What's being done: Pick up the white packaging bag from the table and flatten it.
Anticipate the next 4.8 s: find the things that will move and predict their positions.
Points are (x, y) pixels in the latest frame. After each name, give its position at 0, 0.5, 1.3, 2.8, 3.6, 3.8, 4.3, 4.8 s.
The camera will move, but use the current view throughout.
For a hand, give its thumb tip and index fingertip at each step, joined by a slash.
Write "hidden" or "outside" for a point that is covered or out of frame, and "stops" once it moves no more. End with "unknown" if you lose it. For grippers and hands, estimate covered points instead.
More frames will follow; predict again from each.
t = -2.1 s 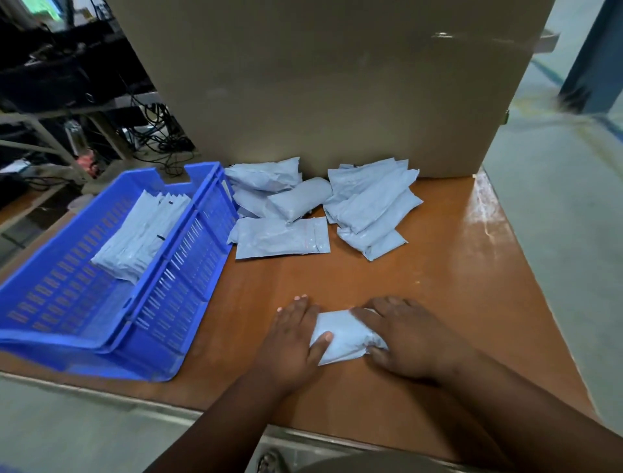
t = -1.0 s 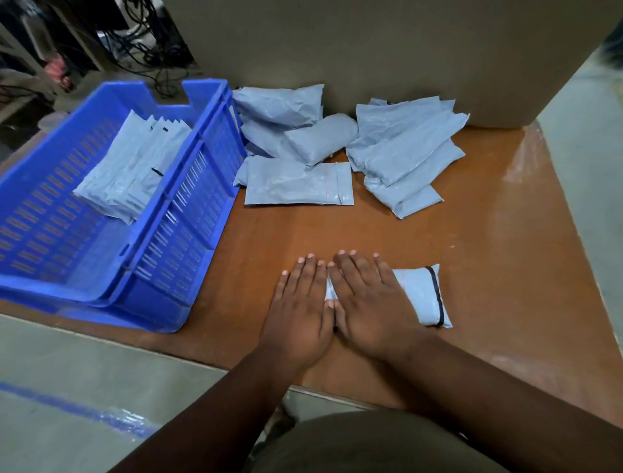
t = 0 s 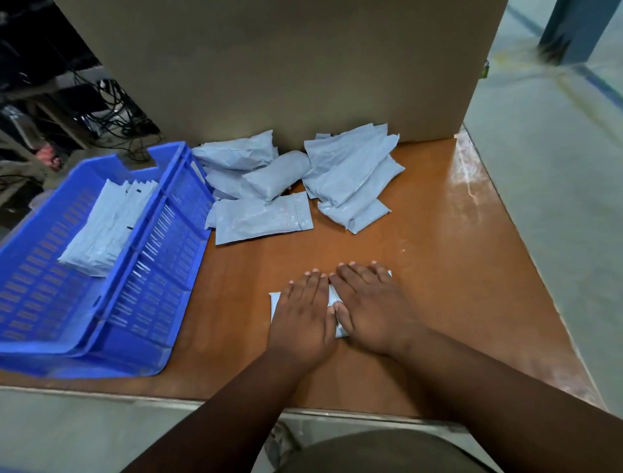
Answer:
left hand: (329, 306)/(323, 281) (335, 314)/(325, 276) (347, 329)/(335, 290) (281, 323)/(264, 291) (312, 336)/(297, 296) (299, 332)/(281, 300) (329, 316)/(324, 285) (303, 327)/(284, 291)
right hand: (339, 303)/(337, 278) (352, 308)/(350, 268) (361, 337)/(360, 293) (361, 299)/(367, 255) (351, 331)/(355, 281) (365, 329)/(371, 277) (338, 317)/(332, 287) (356, 312)/(357, 276)

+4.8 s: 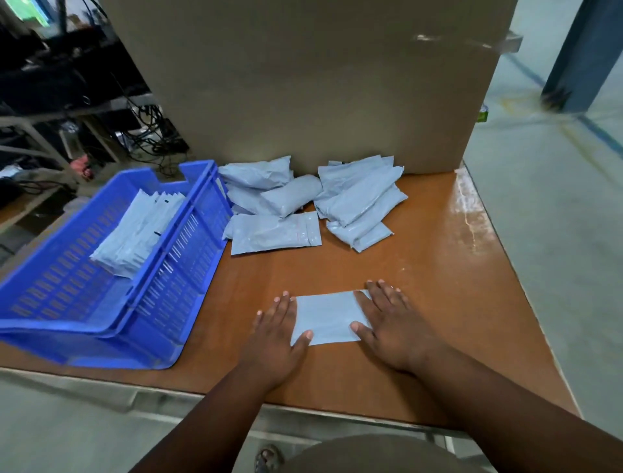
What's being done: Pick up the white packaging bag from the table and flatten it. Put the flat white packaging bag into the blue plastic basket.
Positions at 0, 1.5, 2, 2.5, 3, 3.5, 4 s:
white packaging bag: (329, 318) (186, 208) (121, 215) (164, 221) (162, 228) stops
white packaging bag: (275, 232) (275, 232) (275, 232) (275, 232) (275, 232) (275, 232) (294, 231)
left hand: (308, 330)/(292, 298) (182, 221)/(166, 211) (119, 227)/(100, 221) (151, 238)/(155, 232) (152, 228)/(152, 222) (180, 183)/(174, 182) (268, 233)/(269, 213)
right hand: (356, 319)/(360, 288) (230, 175)/(226, 171) (154, 172)/(153, 172) (171, 193)/(174, 190) (175, 202)/(167, 201) (199, 174)/(200, 166) (298, 238)/(298, 226)

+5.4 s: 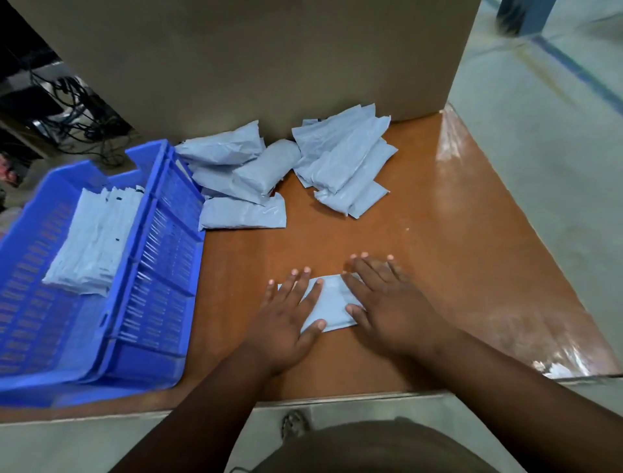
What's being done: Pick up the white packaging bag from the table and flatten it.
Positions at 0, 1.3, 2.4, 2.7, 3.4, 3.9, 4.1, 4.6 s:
white packaging bag: (331, 302) (349, 295) (352, 295) (360, 297) (351, 297) (340, 303) (340, 305) (352, 294)
left hand: (320, 319)/(317, 281) (319, 318)/(319, 283) (291, 279)/(281, 252) (300, 287)/(286, 262) (335, 274)/(329, 248) (356, 280)/(343, 256) (354, 281)/(342, 256) (310, 320)/(302, 286)
right hand: (353, 306)/(351, 277) (334, 296)/(335, 265) (304, 275)/(310, 255) (308, 282)/(316, 255) (355, 270)/(362, 244) (360, 278)/(365, 249) (360, 280)/(365, 250) (327, 325)/(320, 287)

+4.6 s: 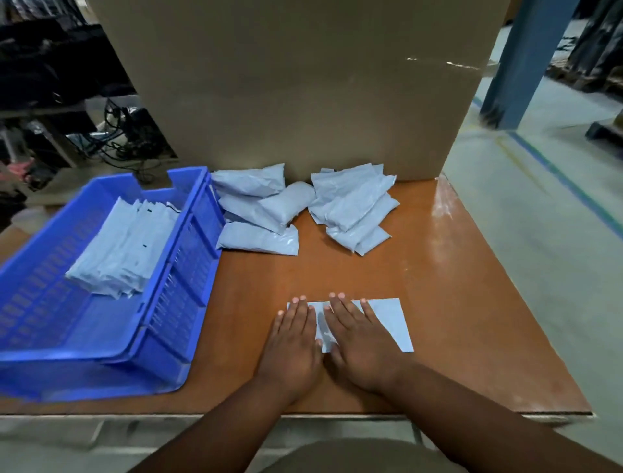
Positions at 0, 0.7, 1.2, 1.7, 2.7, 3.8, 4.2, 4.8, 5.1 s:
white packaging bag: (350, 326) (347, 326) (346, 325) (348, 326) (339, 326) (335, 327) (346, 323) (344, 325) (348, 329)
left hand: (316, 337)/(310, 307) (317, 346)/(314, 312) (360, 348)/(354, 310) (355, 348)/(347, 310) (310, 346)/(296, 307) (300, 338)/(289, 305) (352, 341)/(348, 302) (317, 334)/(308, 301) (326, 323)/(316, 288)
right hand: (332, 343)/(328, 310) (326, 351)/(324, 317) (361, 353)/(362, 313) (360, 355)/(366, 311) (369, 345)/(380, 301) (364, 343)/(379, 299) (348, 346)/(343, 305) (361, 344)/(374, 301) (369, 333)/(371, 295)

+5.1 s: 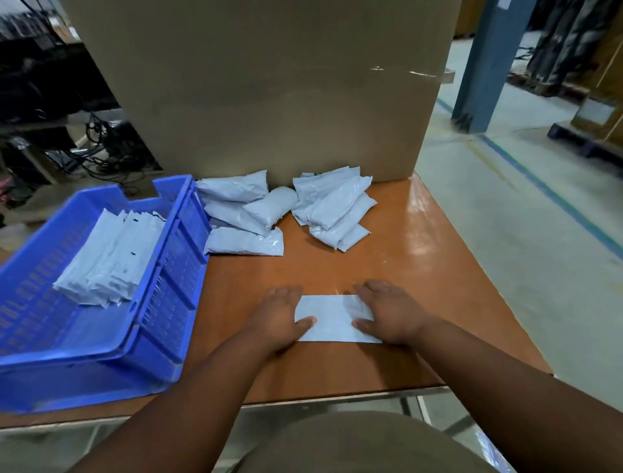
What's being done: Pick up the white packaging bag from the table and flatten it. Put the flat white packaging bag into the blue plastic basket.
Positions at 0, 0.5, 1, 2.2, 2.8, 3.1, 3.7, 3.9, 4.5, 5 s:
white packaging bag: (334, 318) (340, 340) (330, 275) (155, 243) (156, 252) (149, 251) stops
white packaging bag: (339, 202) (339, 202) (339, 202) (339, 202) (339, 202) (339, 202) (339, 202) (339, 202) (347, 196) (314, 272)
left hand: (313, 315)/(302, 283) (330, 334)/(333, 301) (313, 265)/(292, 271) (123, 254)/(118, 258) (135, 254)/(132, 250) (140, 226)/(130, 231) (268, 207)/(260, 207) (305, 232)/(297, 229) (295, 261)/(288, 264) (295, 259)/(290, 242)
right hand: (353, 321)/(354, 286) (350, 324)/(346, 313) (356, 247)/(360, 250) (155, 197)/(156, 196) (152, 204)/(147, 207) (146, 200)/(140, 203) (302, 201)/(298, 198) (345, 236)/(348, 227) (325, 226)/(326, 219) (349, 276)/(336, 275)

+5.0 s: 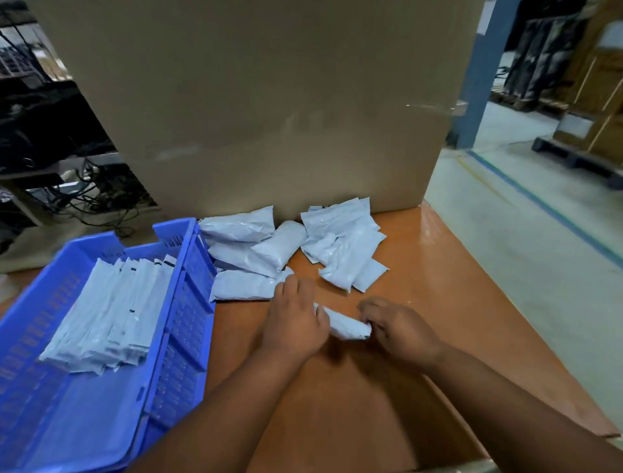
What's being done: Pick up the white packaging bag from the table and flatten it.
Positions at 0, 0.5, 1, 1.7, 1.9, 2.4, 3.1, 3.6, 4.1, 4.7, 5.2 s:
white packaging bag: (339, 324) (372, 370) (356, 377) (360, 376) (362, 375) (371, 370) (370, 408) (361, 400) (331, 393) (335, 380) (326, 366)
left hand: (319, 312)/(311, 292) (359, 368)/(352, 340) (360, 390)/(349, 355) (310, 379)/(304, 346) (321, 397)/(317, 360) (302, 409)/(294, 411) (314, 382)/(310, 385) (314, 347)/(312, 341) (305, 326)/(289, 319) (321, 344)/(321, 335) (308, 326)/(312, 329)
right hand: (378, 327)/(364, 327) (392, 352)/(381, 342) (366, 378)/(359, 346) (324, 383)/(321, 350) (325, 393)/(325, 360) (337, 373)/(340, 352) (325, 370)/(330, 341) (332, 320)/(330, 314) (345, 316)/(341, 304) (307, 302)/(312, 294) (318, 293)/(318, 299)

